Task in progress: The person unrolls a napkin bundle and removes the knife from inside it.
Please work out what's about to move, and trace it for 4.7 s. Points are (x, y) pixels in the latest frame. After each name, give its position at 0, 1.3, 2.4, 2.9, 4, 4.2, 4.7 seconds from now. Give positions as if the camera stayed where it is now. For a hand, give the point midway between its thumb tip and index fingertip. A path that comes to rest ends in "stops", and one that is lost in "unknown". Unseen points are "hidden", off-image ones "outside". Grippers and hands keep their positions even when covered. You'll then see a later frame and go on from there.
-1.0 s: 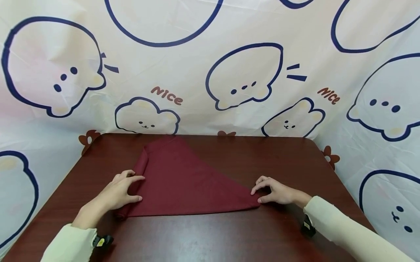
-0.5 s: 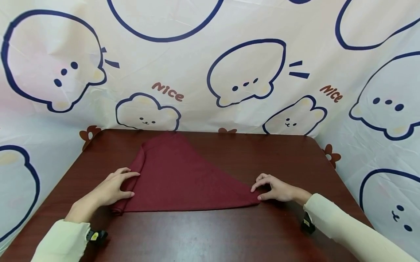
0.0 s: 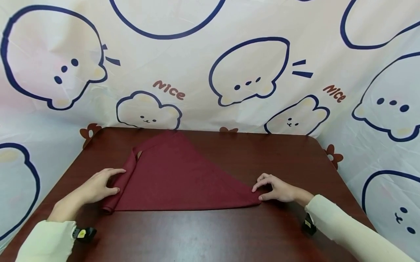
copper-colored table knife: (138, 155) (138, 156) hidden (126, 162) stops
left hand: (119, 181) (124, 186) (113, 182) (109, 182) (116, 181) (118, 183) (115, 185)

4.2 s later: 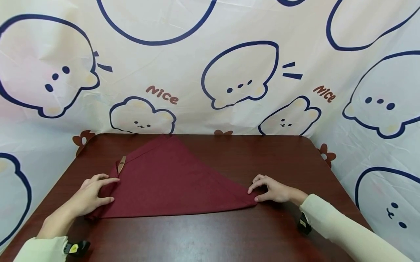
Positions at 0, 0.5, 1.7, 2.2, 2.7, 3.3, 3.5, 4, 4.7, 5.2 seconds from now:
dark red cloth napkin: (168, 183) (167, 182) (165, 182) (165, 181) (165, 181) (172, 183) (176, 184) (184, 184) stops
copper-colored table knife: (121, 167) (120, 168) (107, 174) (106, 173) (106, 173) (113, 175) (117, 176) (127, 176) (131, 176) (132, 175)
left hand: (112, 189) (109, 191) (92, 186) (88, 187) (89, 186) (97, 189) (103, 190) (114, 190) (123, 187) (125, 190)
right hand: (247, 197) (246, 197) (246, 197) (246, 197) (247, 197) (255, 197) (260, 197) (270, 197) (274, 197) (274, 197)

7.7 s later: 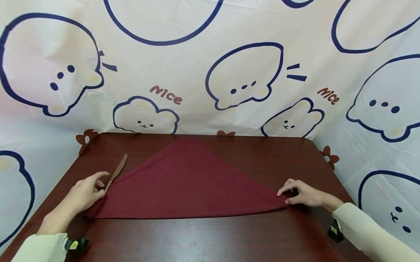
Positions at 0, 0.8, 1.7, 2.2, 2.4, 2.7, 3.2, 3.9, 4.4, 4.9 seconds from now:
left hand: (102, 182) (101, 182) (100, 186) (92, 185) (91, 185) (90, 185) (90, 190) (75, 195) unknown

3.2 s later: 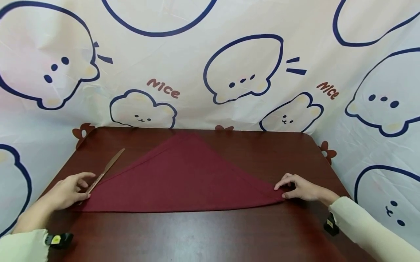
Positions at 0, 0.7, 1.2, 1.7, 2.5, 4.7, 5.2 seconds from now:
left hand: (88, 185) (73, 190) unknown

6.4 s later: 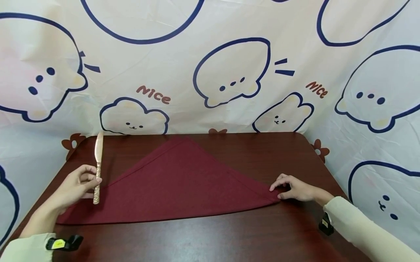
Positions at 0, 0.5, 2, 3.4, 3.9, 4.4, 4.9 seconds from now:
copper-colored table knife: (98, 167) (115, 167) (162, 158) (192, 155) (204, 152) (211, 151) (218, 150)
left hand: (97, 176) (114, 175) (162, 165) (193, 160) (204, 157) (211, 155) (219, 153)

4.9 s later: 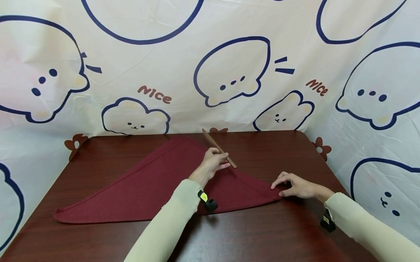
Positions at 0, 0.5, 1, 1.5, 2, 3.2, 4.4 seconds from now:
copper-colored table knife: (219, 148) (227, 149) (232, 150) (234, 151) (236, 155) stops
left hand: (220, 152) (228, 152) (233, 154) (234, 155) (235, 158) (235, 157) (226, 165)

